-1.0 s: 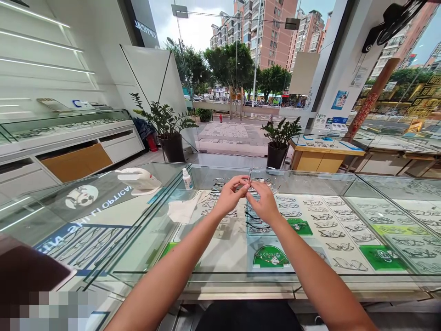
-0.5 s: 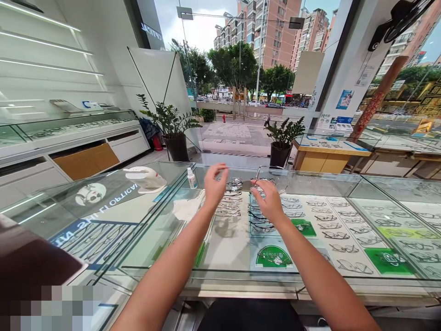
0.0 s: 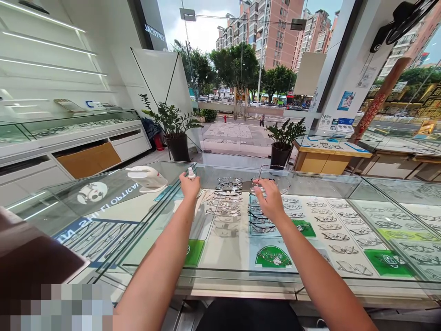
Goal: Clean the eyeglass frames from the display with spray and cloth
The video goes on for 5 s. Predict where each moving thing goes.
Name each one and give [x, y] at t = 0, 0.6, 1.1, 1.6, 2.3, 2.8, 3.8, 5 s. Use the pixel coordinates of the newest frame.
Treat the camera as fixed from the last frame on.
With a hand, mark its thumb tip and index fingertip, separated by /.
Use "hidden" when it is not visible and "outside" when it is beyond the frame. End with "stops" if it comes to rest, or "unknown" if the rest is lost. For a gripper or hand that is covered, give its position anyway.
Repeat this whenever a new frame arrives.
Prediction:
thin-framed clear eyeglasses: [259, 181] [259, 182] [250, 188] [249, 189] [258, 180] stops
small white spray bottle: [191, 177] [218, 173] [236, 184] [240, 186] [245, 191] [216, 170] [196, 176] [196, 175]
left hand: [199, 177]/[188, 173] [222, 168]/[222, 173] [235, 173]/[239, 188] [243, 178]/[242, 188] [253, 192]/[248, 197] [222, 171]/[220, 171] [200, 179]/[197, 174] [200, 179]/[195, 175]
right hand: [256, 187]/[252, 183] [257, 187]/[253, 184] [251, 191]/[247, 194] [248, 193]/[245, 199] [257, 184]/[251, 189] stops

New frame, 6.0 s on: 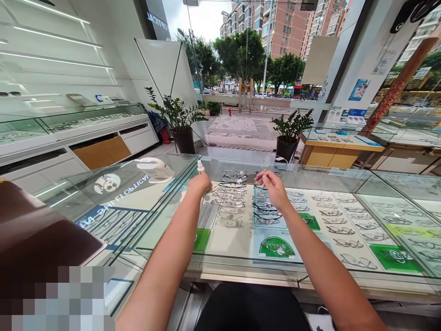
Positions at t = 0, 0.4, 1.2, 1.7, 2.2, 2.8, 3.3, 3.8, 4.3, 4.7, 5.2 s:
cream cleaning cloth: [186, 196] [209, 170] [253, 190] [256, 192] stops
left hand: [217, 175]/[210, 175] [205, 159]/[204, 161] [253, 169]/[248, 174] [260, 178]/[255, 180] [262, 180]/[259, 180] [263, 181]/[265, 186] [266, 189]/[265, 185] [263, 183]/[263, 191] [267, 184]/[263, 187] [264, 180]/[265, 184] [265, 185]/[263, 191]
right hand: [263, 176]/[258, 179] [263, 175]/[258, 179] [270, 170]/[263, 175] [268, 172]/[261, 175] stops

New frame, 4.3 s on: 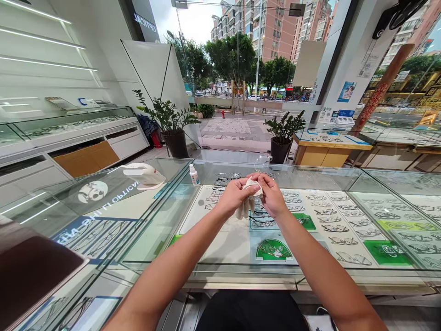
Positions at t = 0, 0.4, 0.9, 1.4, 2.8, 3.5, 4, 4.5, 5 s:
thin-framed clear eyeglasses: [260, 172] [259, 176] [261, 172] [260, 173] [256, 178] [258, 180] [258, 179] [259, 176] [251, 180]
cream cleaning cloth: [248, 197] [247, 195] [250, 195] [249, 194] [246, 192] [199, 175] [193, 199] [184, 206] [184, 206]
left hand: [261, 187]/[257, 190] [257, 183]/[259, 186] [259, 187]/[257, 194] [261, 187]/[259, 185] [253, 181]/[251, 191] [197, 153]/[202, 159] [199, 188]/[195, 181] [207, 164]/[204, 152] [252, 184]/[249, 162]
right hand: [259, 177]/[252, 181] [261, 176]/[253, 175] [260, 176]/[254, 176] [258, 178]/[251, 178] [256, 179]/[256, 179] [263, 174]/[263, 176] [263, 174]/[262, 176] [262, 175]/[261, 177] [258, 179]/[258, 186]

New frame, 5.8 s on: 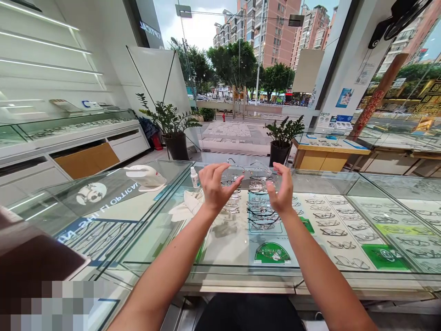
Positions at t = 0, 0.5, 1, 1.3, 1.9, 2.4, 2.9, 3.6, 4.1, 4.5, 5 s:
thin-framed clear eyeglasses: [252, 174] [247, 176] [247, 175] [248, 173] [247, 173] [247, 173] [248, 173] [259, 133] stops
left hand: [243, 177]/[233, 166] [242, 176]/[228, 166] [244, 178]/[231, 166] [245, 177]/[232, 166] [245, 179]/[231, 168] [246, 179]/[230, 168] [244, 178]/[229, 166] [255, 143]/[238, 126] [259, 146]/[241, 129] [252, 147]/[237, 131] [250, 146]/[236, 129]
right hand: [271, 181]/[274, 167] [260, 183]/[268, 166] [262, 182]/[269, 172] [263, 181]/[269, 174] [265, 181]/[269, 171] [265, 179]/[268, 169] [262, 180]/[268, 168] [279, 143]/[285, 132] [283, 147]/[287, 135] stops

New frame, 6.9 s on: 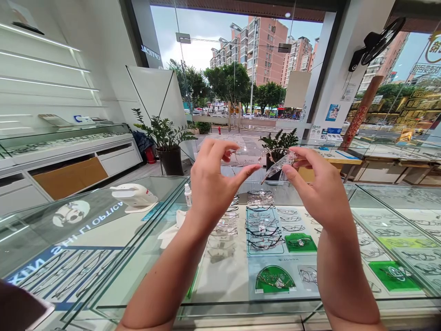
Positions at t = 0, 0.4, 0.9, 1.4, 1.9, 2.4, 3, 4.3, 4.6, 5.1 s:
thin-framed clear eyeglasses: [260, 156] [260, 156] [257, 146] [255, 149] [252, 150] [256, 164] [253, 166] [253, 165] [265, 182] [267, 200]
left hand: [259, 166]/[242, 151] [258, 165]/[240, 148] [252, 162]/[233, 143] [252, 161]/[235, 141] [251, 160]/[239, 141] [259, 173]/[256, 155] [256, 176]/[255, 159] [254, 165]/[251, 170] [261, 183]/[258, 186] [261, 205]/[261, 207]
right hand: [287, 166]/[288, 150] [285, 166]/[288, 148] [295, 154]/[291, 147] [296, 153]/[287, 145] [290, 158]/[285, 141] [271, 172]/[267, 174] [266, 174]/[264, 176] [261, 170]/[258, 171] [286, 186]/[299, 199] [288, 189]/[300, 202]

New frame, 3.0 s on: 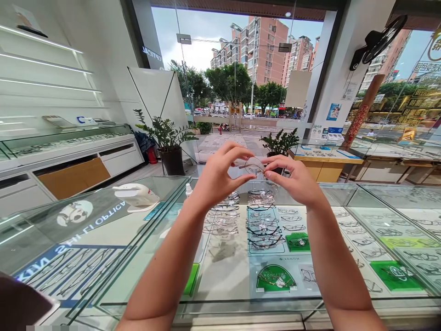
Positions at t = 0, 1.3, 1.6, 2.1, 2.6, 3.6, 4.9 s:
thin-framed clear eyeglasses: [253, 165] [253, 164] [265, 182] [267, 199] [267, 202] stops
left hand: [256, 176]/[255, 158] [254, 165]/[251, 170] [261, 182]/[258, 185] [262, 205]/[261, 206] [262, 208]/[262, 210] [259, 205]/[258, 209] [265, 209]/[264, 208]
right hand: [266, 173]/[264, 175] [261, 169]/[257, 170] [286, 185]/[299, 198] [288, 189]/[300, 201] [287, 188]/[300, 199] [286, 211]/[292, 199] [289, 211]/[293, 200]

